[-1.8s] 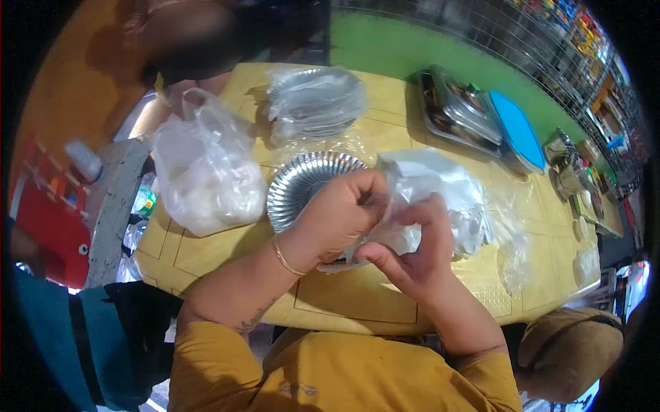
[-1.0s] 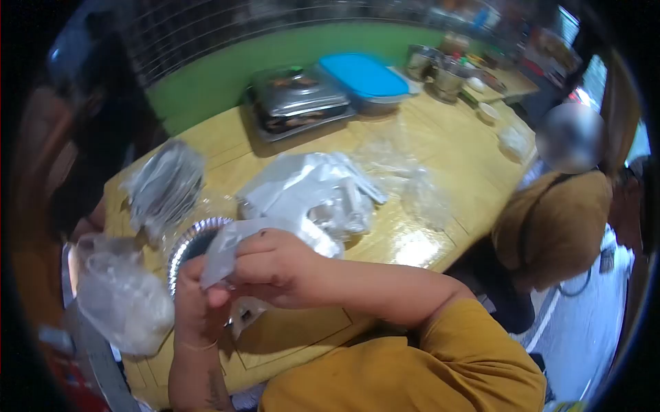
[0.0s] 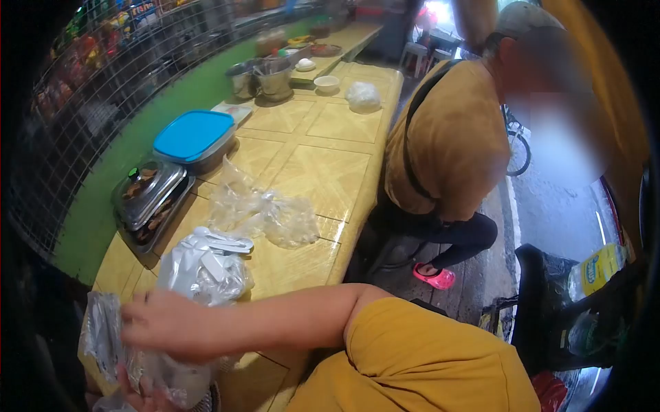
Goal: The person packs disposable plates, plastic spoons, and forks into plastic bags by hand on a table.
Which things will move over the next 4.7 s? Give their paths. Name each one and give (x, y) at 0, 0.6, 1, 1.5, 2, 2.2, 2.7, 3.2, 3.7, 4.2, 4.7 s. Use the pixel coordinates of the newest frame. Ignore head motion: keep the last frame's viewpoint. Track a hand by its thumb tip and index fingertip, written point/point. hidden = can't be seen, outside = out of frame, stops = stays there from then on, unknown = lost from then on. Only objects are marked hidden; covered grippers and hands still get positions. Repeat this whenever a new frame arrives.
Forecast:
translucent plastic bag: (170, 376) (140, 371) (156, 300) (156, 309) (177, 148) (218, 156) (218, 187) (213, 212) (209, 214) (212, 208) (195, 229)
silver disposable plate: (196, 398) (196, 398) (196, 398) (180, 386) (170, 391) (170, 391) (170, 391) (170, 391) (170, 391) (170, 391) (186, 389)
white plastic spoon: hidden hidden hidden hidden hidden (228, 256) (184, 276) (141, 296) (174, 329) (186, 358) (193, 404)
white plastic fork: hidden hidden hidden hidden hidden hidden hidden hidden hidden (183, 356) (178, 398)
left hand: (149, 389)/(129, 367) (132, 372)/(122, 362) (203, 400)/(181, 378) outside (190, 359)/(181, 354) (215, 262)/(216, 253) (203, 235)/(205, 227) (124, 294)/(122, 291) (185, 346)/(174, 345) (185, 379)/(183, 381) outside
right hand: (153, 343)/(137, 337) (160, 371)/(135, 361) (173, 255)/(164, 251) (153, 268)/(143, 247) (224, 143)/(225, 120) (245, 140)/(250, 120) (232, 145)/(230, 133) (217, 170)/(212, 161) (214, 174)/(209, 168) (217, 176)/(212, 168) (192, 202)/(186, 191)

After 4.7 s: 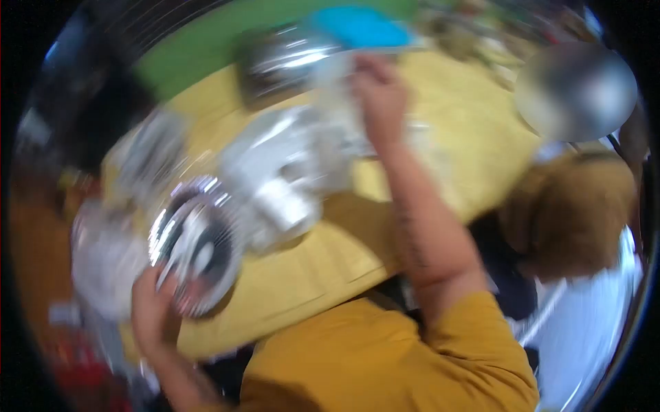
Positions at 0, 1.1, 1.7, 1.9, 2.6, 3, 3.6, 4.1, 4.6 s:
translucent plastic bag: (338, 103) (271, 130) (247, 168) (245, 166) (228, 191) (225, 190) (228, 195) (236, 136) (105, 121)
silver disposable plate: (196, 247) (189, 269) (272, 289) (267, 262) (215, 199) (209, 197) (215, 194) (232, 139) (101, 123)
white plastic spoon: (192, 268) (168, 251) (237, 261) (237, 244) (200, 216) (194, 211) (186, 204) hidden hidden
white plastic fork: (180, 252) (160, 250) (226, 252) (225, 241) (191, 211) (185, 207) (176, 201) hidden hidden
left hand: (172, 280)/(170, 268) (151, 307)/(145, 292) (192, 303)/(192, 279) (196, 285)/(195, 265) (183, 250)/(172, 238) (174, 257)/(163, 246) (128, 200)/(135, 184) (136, 257)/(158, 233) (81, 152)/(85, 157)
right hand: (356, 77)/(354, 62) (260, 129)/(221, 90) (265, 181)/(254, 120) (289, 192)/(252, 148) (242, 279)/(189, 273) (218, 249)/(198, 199) (251, 202)/(248, 190) (265, 168)/(259, 155) (254, 131)/(250, 124)

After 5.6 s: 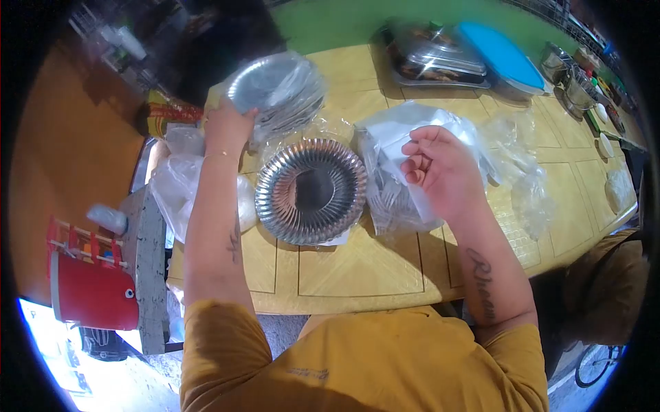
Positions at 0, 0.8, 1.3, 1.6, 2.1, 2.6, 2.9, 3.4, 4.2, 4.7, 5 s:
white plastic spoon: hidden (478, 143) (479, 131) (487, 119) (477, 99) (443, 90) (324, 187) (324, 206) stops
white plastic fork: hidden hidden hidden hidden hidden (296, 186) (303, 203) (317, 204) stops
translucent plastic bag: (410, 144) (410, 144) (410, 144) (410, 144) (410, 144) (410, 144) (410, 144) (419, 136) (422, 156) (403, 138) (408, 118)
left hand: (251, 108)/(227, 97) (266, 166)/(265, 151) (301, 164)/(298, 148) (391, 200)/(388, 189) (407, 183)/(396, 170) (269, 222)/(258, 234) (296, 238)/(284, 243) (322, 213)/(315, 205) (409, 126)/(402, 115) (385, 121)/(364, 122) (385, 87)/(375, 89)
right hand: (427, 141)/(419, 136) (486, 155)/(491, 156) (486, 144)/(492, 147) (502, 138)/(500, 133) (498, 127)/(498, 120) (461, 133)/(459, 110) (339, 216)/(328, 191) (412, 156)/(415, 153) (425, 146)/(422, 134) (416, 163)/(415, 156) (414, 138)/(426, 125)

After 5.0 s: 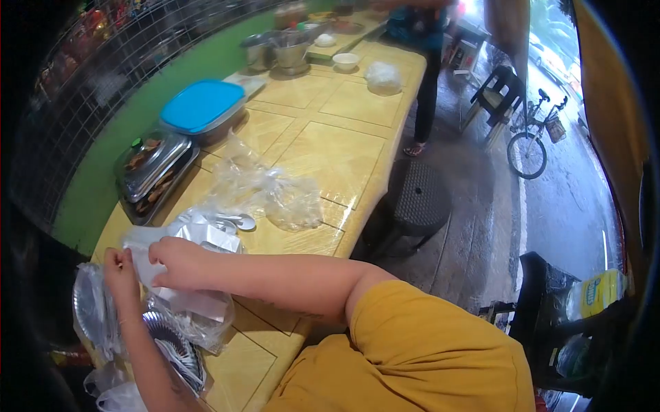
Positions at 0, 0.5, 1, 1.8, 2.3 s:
translucent plastic bag: (155, 260) (144, 235) (168, 257) (166, 243) (181, 233)
left hand: (128, 253)/(124, 263) (138, 263)/(133, 258) (157, 267)/(147, 264) (141, 279)/(138, 272) (123, 268)/(98, 245)
right hand: (156, 283)/(158, 261) (145, 248)/(142, 245) (166, 230)/(166, 219) (187, 164)/(170, 181) (246, 113)/(223, 110)

